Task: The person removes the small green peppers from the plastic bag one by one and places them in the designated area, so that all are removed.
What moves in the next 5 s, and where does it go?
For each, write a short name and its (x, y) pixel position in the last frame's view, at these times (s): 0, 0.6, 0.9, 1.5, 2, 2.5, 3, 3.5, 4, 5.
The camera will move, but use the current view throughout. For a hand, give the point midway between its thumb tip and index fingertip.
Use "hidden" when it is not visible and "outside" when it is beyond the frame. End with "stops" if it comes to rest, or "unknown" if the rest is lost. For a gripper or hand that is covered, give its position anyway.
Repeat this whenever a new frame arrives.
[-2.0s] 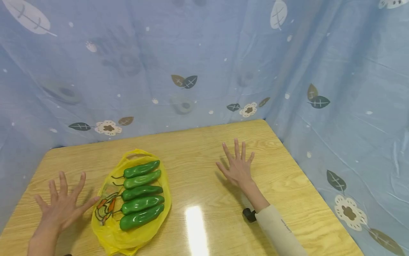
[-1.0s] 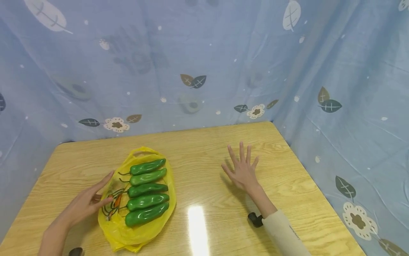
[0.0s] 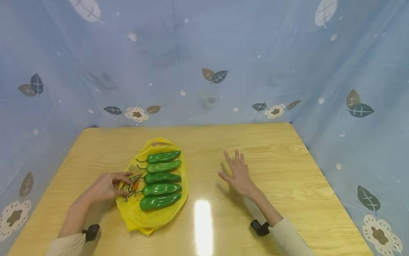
stemless green pepper: (160, 202) (160, 202) (160, 202) (160, 202) (160, 203) (158, 203) (164, 199) (173, 199) (196, 207) (219, 197)
right hand: (222, 163) (188, 174) (180, 183) (173, 198) (169, 204) (165, 205) (170, 198) (181, 199) (204, 205) (228, 195)

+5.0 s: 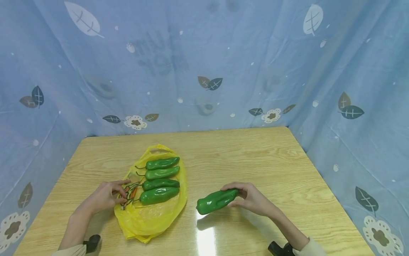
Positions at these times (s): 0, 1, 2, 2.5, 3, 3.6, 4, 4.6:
stemless green pepper: (217, 201) (219, 185) (219, 169) (218, 162) (217, 156) (214, 150) (213, 151) (210, 155)
right hand: (226, 199) (227, 185) (226, 169) (224, 162) (224, 155) (221, 151) (219, 151) (215, 154)

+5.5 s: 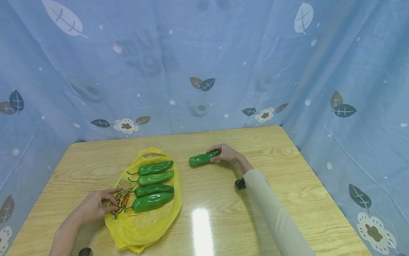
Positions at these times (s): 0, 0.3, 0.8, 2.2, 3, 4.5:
right hand: (209, 157) (210, 157) (210, 156) (211, 153) (202, 167) (170, 193)

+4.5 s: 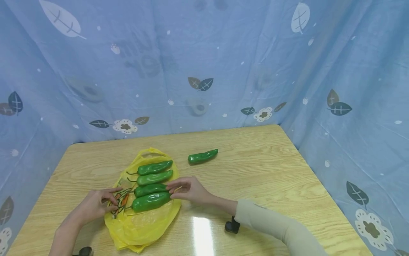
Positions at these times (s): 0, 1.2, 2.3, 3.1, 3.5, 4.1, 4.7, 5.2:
dark green pepper with curved stem: (152, 189) (152, 190) (155, 186) (170, 200) (183, 206) (205, 210) (212, 205) (212, 195)
right hand: (169, 193) (163, 191) (164, 185) (181, 196) (194, 202) (217, 207) (225, 201) (225, 191)

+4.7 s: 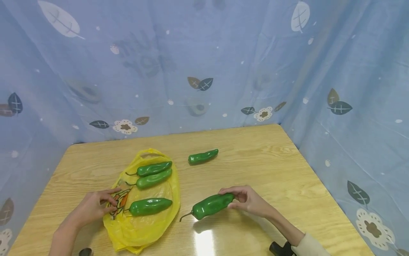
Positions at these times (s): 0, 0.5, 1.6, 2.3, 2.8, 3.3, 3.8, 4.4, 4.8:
dark green pepper with curved stem: (212, 205) (212, 196) (208, 169) (207, 168) stops
right hand: (225, 201) (225, 192) (218, 168) (217, 165) (215, 167) (215, 167) (216, 165) (223, 156) (218, 158)

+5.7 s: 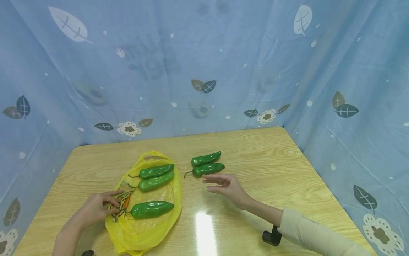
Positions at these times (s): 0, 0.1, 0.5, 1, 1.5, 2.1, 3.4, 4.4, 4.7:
plump green pepper with straight stem: (151, 209) (151, 209) (151, 209) (151, 209) (151, 209) (151, 209) (152, 207) (164, 197) (171, 206)
right hand: (207, 185) (206, 189) (199, 207) (186, 212) (175, 202) (161, 203) (160, 207) (176, 196) (183, 204)

